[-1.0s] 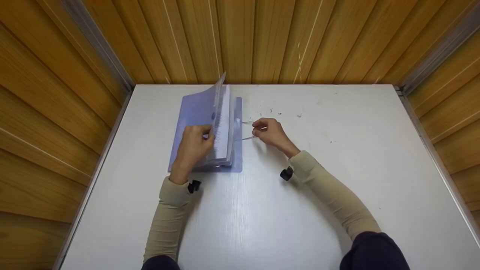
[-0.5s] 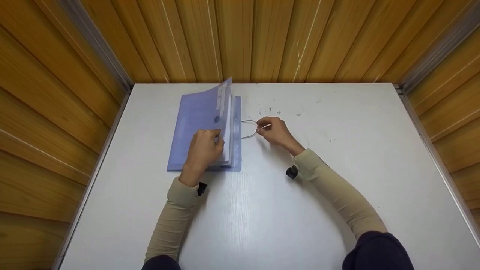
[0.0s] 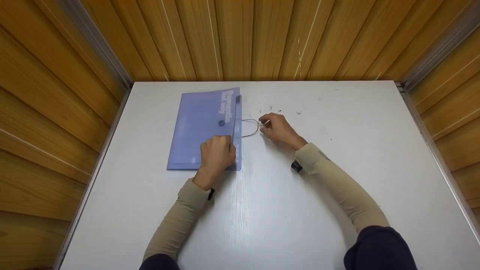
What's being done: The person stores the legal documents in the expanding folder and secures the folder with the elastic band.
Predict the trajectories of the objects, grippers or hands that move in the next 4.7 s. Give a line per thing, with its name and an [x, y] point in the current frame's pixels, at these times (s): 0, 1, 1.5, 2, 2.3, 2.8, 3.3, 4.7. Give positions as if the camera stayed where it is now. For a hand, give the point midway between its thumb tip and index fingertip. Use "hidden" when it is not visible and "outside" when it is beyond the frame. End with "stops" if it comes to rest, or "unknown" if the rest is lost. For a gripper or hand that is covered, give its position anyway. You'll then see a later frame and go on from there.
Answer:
thin elastic band loop: [253, 127] [253, 127] [253, 127] [253, 127] [253, 127] [248, 126] [239, 126] [229, 128]
left hand: [231, 150] [230, 137] [227, 139] [227, 141] unknown
right hand: [264, 127] [265, 128] [264, 130] [264, 128] [262, 127] [253, 126] [242, 127] [227, 129]

